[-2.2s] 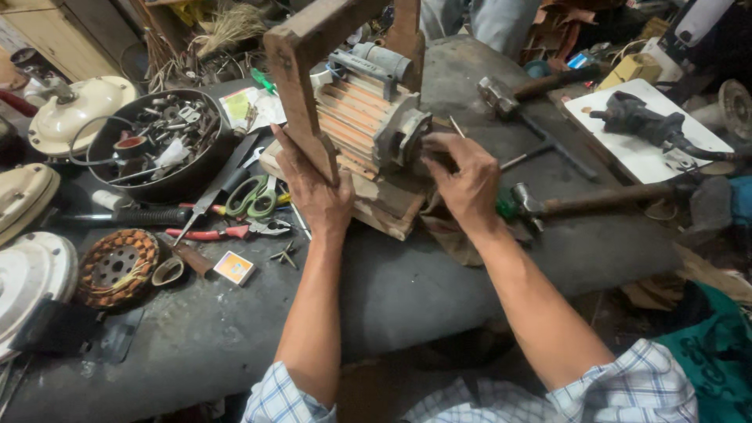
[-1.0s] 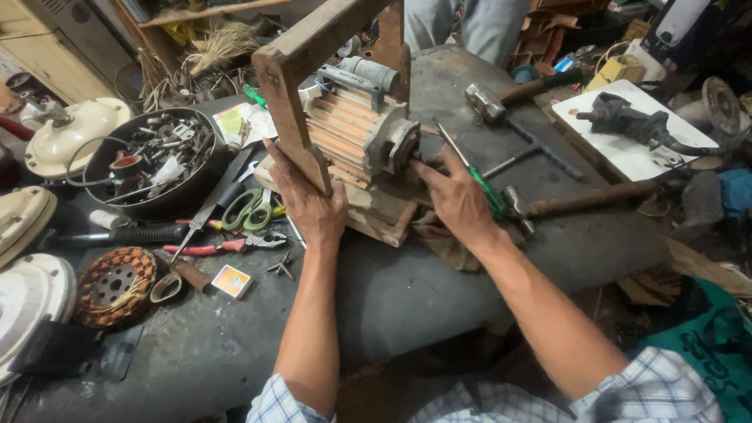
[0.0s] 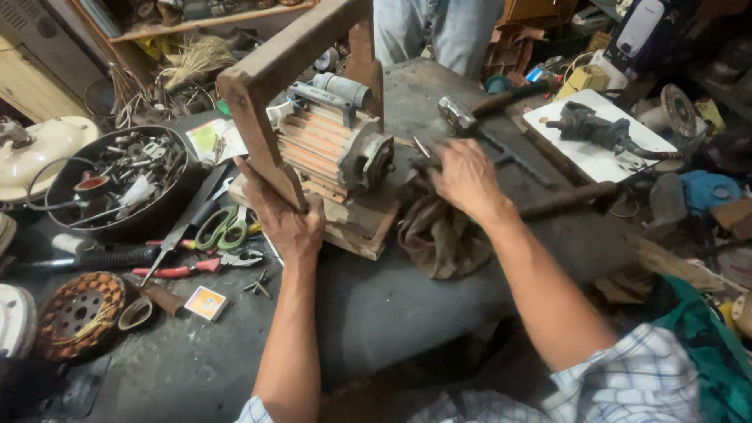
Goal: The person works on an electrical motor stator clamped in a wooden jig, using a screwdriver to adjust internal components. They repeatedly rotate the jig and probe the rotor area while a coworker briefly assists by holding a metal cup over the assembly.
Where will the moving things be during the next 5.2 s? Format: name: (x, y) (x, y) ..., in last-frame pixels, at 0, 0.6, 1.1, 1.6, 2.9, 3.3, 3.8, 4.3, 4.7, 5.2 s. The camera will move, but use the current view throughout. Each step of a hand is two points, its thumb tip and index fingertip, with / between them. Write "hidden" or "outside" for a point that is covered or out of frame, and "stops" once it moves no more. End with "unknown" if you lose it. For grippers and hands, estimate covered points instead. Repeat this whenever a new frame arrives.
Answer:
wooden jig with mounted electric motor: (323, 147) (321, 140) (323, 108) (281, 104) (290, 105) (281, 92) (285, 95) (290, 97) (296, 102) (297, 98)
green-handled screwdriver: (445, 208) (445, 208) (445, 208) (445, 208) (445, 208) (445, 208) (445, 208) (445, 208) (445, 208) (426, 161)
left hand: (312, 197)/(237, 163) (293, 183)/(219, 140) (283, 132)/(211, 62) (227, 140)/(141, 89) (220, 139)/(188, 115) (206, 112)/(185, 107) (207, 113)/(189, 108) (209, 113)/(188, 109) (209, 116)/(188, 111) (214, 115)/(183, 105)
right hand: (433, 168)/(436, 145) (411, 153)/(411, 143) (414, 132)/(407, 125) (406, 132)/(404, 109) (430, 130)/(431, 102) (414, 119)/(421, 84) (408, 131)/(425, 85) (418, 139)/(435, 100) (473, 150)/(477, 127) (467, 191)/(477, 168)

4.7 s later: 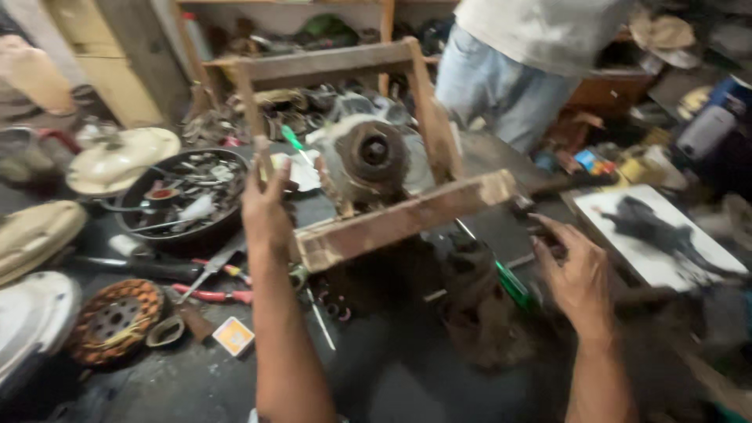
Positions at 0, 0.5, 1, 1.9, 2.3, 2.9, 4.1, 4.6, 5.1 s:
wooden jig with mounted electric motor: (364, 162) (367, 160) (369, 156) (367, 155) (368, 155) (371, 154) (389, 191) (441, 244) (432, 249)
green-handled screwdriver: (497, 266) (497, 256) (596, 237) (320, 245) (355, 243) (324, 249) (526, 416) outside outside
left hand: (286, 164)/(265, 153) (291, 165)/(263, 149) (294, 157)/(264, 146) (297, 155)/(265, 147) (297, 158)/(267, 145) (297, 158)/(270, 146) (327, 202)/(277, 172) (397, 274)/(331, 235) (369, 302)/(321, 262)
right hand: (533, 242)/(540, 218) (516, 278)/(530, 256) (641, 289)/(693, 270) (411, 284)/(461, 257) (421, 289)/(445, 281) (352, 307)/(358, 302) (487, 347)/(485, 295) outside/(528, 368) outside

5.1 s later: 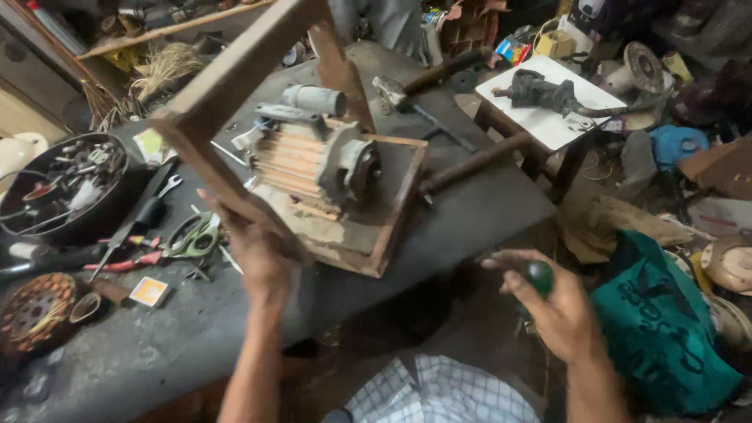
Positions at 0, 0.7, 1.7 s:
wooden jig with mounted electric motor: (308, 162) (286, 170) (280, 168)
green-handled screwdriver: (537, 278) (567, 303) (413, 257)
left hand: (257, 224)/(206, 203) (247, 162)/(252, 150) (240, 164)/(235, 159)
right hand: (508, 276)/(497, 259) (615, 314)/(591, 294) (431, 294)/(423, 272)

